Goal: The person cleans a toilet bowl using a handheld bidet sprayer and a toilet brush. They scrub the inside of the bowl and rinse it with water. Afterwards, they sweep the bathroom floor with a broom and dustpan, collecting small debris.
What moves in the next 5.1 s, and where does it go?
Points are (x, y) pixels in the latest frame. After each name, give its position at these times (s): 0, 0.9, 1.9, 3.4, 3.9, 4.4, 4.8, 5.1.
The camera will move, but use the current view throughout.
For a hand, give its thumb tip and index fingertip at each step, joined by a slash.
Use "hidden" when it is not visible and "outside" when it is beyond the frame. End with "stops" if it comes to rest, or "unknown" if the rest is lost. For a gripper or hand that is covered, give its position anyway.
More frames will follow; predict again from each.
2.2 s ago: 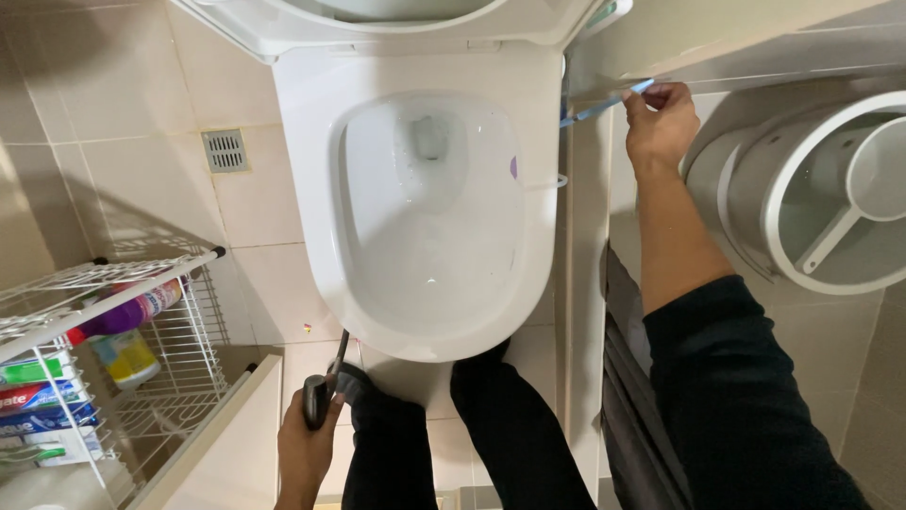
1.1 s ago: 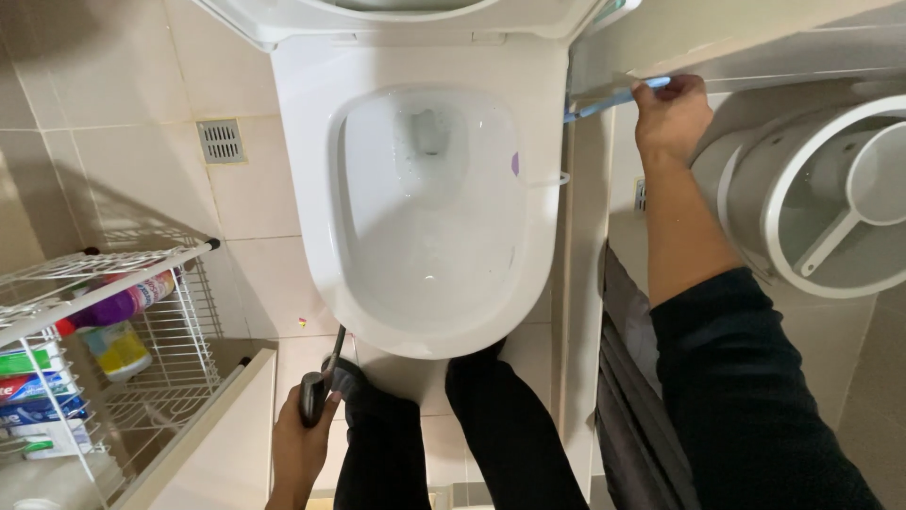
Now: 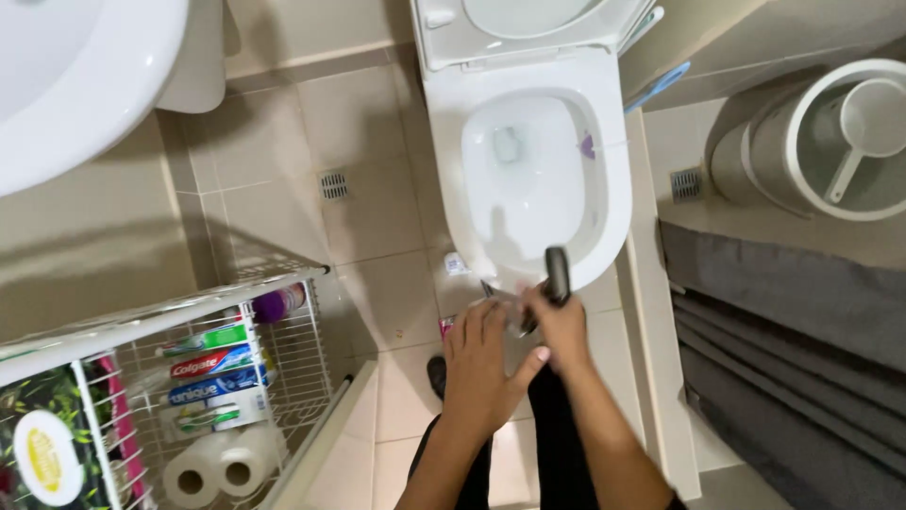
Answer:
handheld bidet sprayer: (553, 280) (579, 224) (563, 220) (601, 260) (574, 246) (578, 227) (585, 229) (610, 243)
left hand: (547, 357)/(504, 306) (483, 378)/(477, 371) (444, 331)/(443, 326) (520, 305)/(518, 300) (509, 311)/(507, 306) (503, 313)/(501, 308) (518, 307)/(514, 301) (536, 317)/(529, 310)
right hand: (527, 289)/(528, 299) (560, 217)/(560, 239) (548, 221)/(552, 243) (581, 263)/(586, 275) (549, 252)/(565, 260) (554, 231)/(561, 240) (561, 235)/(565, 246) (586, 243)/(585, 256)

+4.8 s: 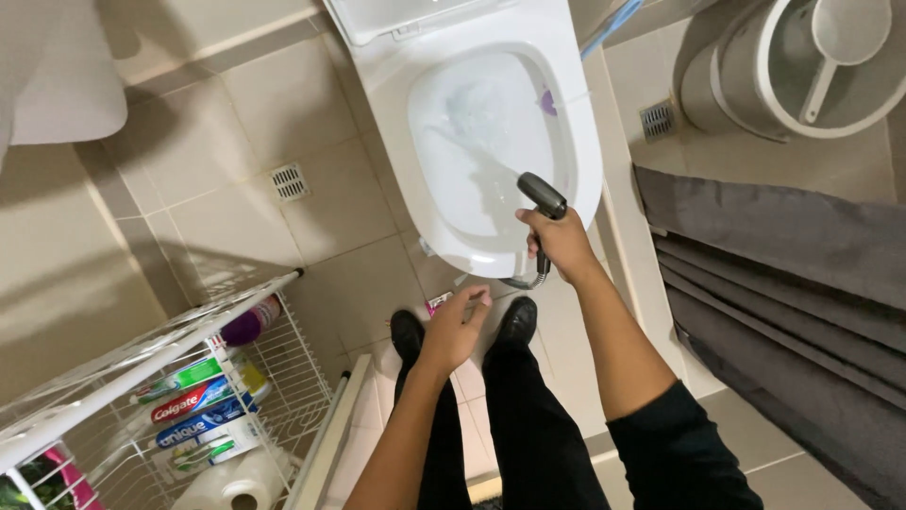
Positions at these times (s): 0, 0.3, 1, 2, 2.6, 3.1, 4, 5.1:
handheld bidet sprayer: (545, 203) (572, 214) (520, 245) (556, 248) (526, 263) (501, 269) outside outside
left hand: (487, 298)/(483, 289) (507, 305)/(501, 295) (493, 319)/(489, 309) (488, 328)/(483, 315) (484, 324)/(479, 311) (470, 331)/(464, 316) outside outside
right hand: (520, 214)/(526, 225) (548, 217)/(549, 231) (507, 249)/(518, 261) (537, 253)/(536, 272) (510, 272)/(511, 285) (478, 279)/(491, 277) outside outside

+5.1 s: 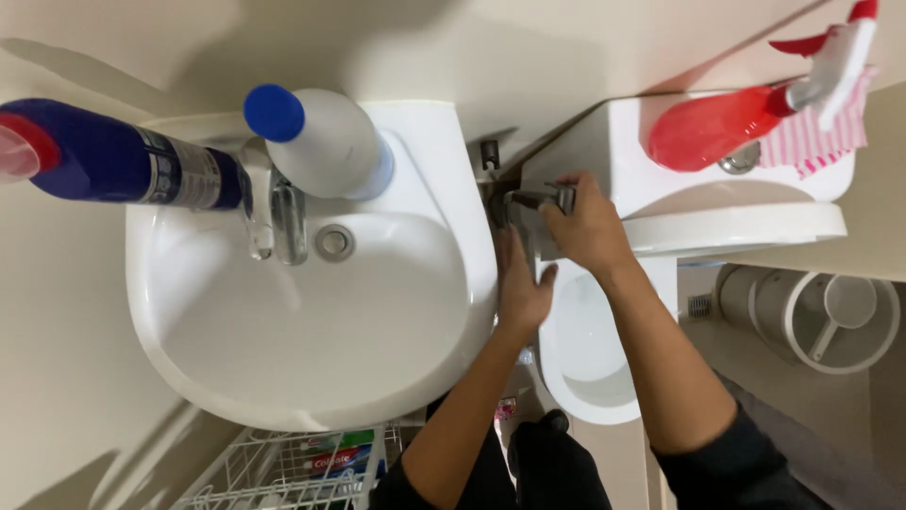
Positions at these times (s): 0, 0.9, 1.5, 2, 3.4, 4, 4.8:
handheld bidet sprayer: (542, 200) (490, 140) (494, 142) (503, 165) stops
left hand: (553, 259)/(502, 224) (535, 350)/(517, 313) (544, 350)/(527, 315) (575, 398)/(570, 373) (805, 179)/(751, 149) (800, 187)/(736, 184) (662, 412)/(688, 381)
right hand: (546, 207)/(565, 182) (492, 151)/(511, 134) (486, 146)/(507, 155) (620, 448)/(611, 432) (705, 407)/(695, 402) (697, 506)/(685, 497) (673, 492)/(667, 479)

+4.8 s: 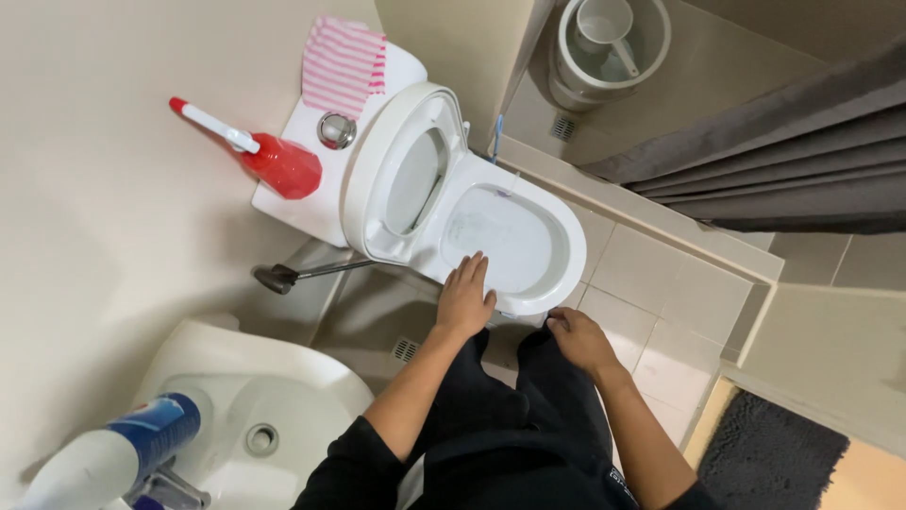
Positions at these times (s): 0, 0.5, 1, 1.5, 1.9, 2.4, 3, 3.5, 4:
left hand: (491, 291)/(483, 257) (493, 295)/(486, 253) (485, 299)/(477, 256) (490, 307)/(487, 258) (496, 305)/(494, 255) (515, 338)/(520, 291) (694, 369)/(721, 328) (856, 435)/(902, 409) outside
right hand: (551, 321)/(553, 313) (549, 311)/(557, 294) (530, 313)/(541, 290) (531, 304)/(550, 274) (528, 296)/(550, 267) (566, 346)/(580, 331) (710, 385)/(730, 373) (869, 438)/(875, 437) outside

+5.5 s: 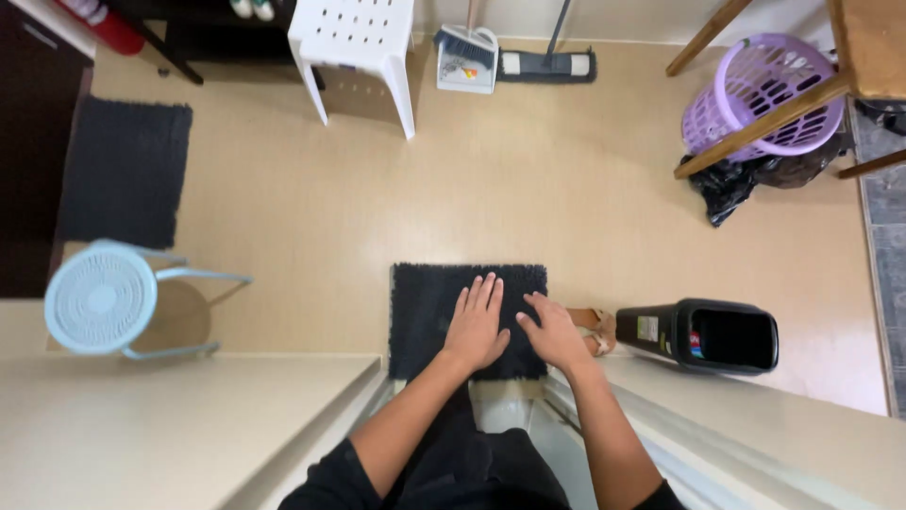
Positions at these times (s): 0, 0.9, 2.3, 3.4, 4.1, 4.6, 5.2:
broom with white-tipped handle: (469, 28) (469, 28) outside outside outside outside (576, 19)
white long-handled dustpan: (466, 65) (466, 65) outside outside outside (563, 23) (581, 55)
left hand: (504, 338)/(495, 285) (529, 116)/(524, 76) outside outside outside (528, 17)/(519, 26) (544, 42)/(541, 41)
right hand: (521, 317)/(529, 296) (559, 103)/(561, 95) outside outside outside outside outside

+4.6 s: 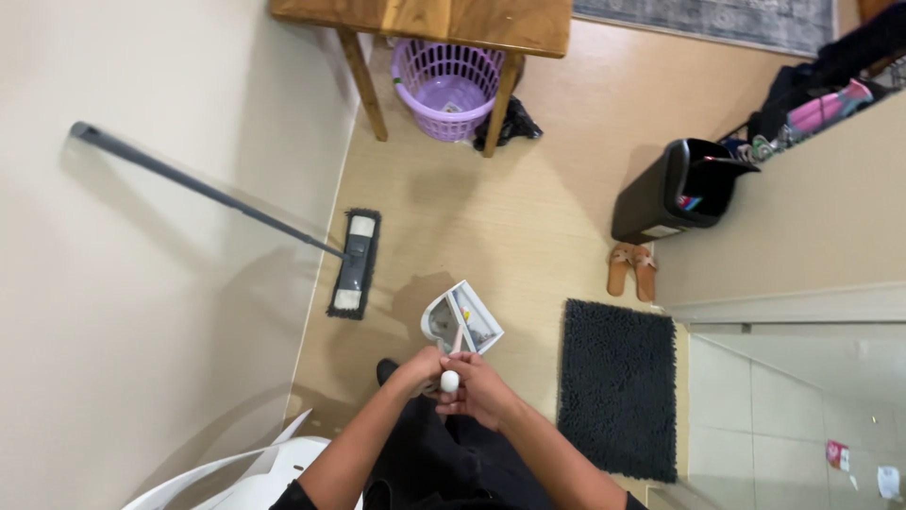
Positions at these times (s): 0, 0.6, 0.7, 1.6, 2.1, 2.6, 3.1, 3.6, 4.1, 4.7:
broom with white-tipped handle: (456, 347) (506, 315) (511, 318) outside outside outside outside outside outside outside
white long-handled dustpan: (462, 322) (502, 302) (505, 305) (644, 472) outside (863, 488) outside outside outside outside
left hand: (453, 362)/(459, 373) (481, 347)/(479, 350) (487, 346)/(483, 350) (621, 497)/(610, 490) outside (788, 477)/(765, 472) outside/(875, 465) outside outside outside
right hand: (447, 358)/(449, 363) (502, 329)/(496, 331) (510, 329)/(499, 330) outside outside outside outside outside outside outside

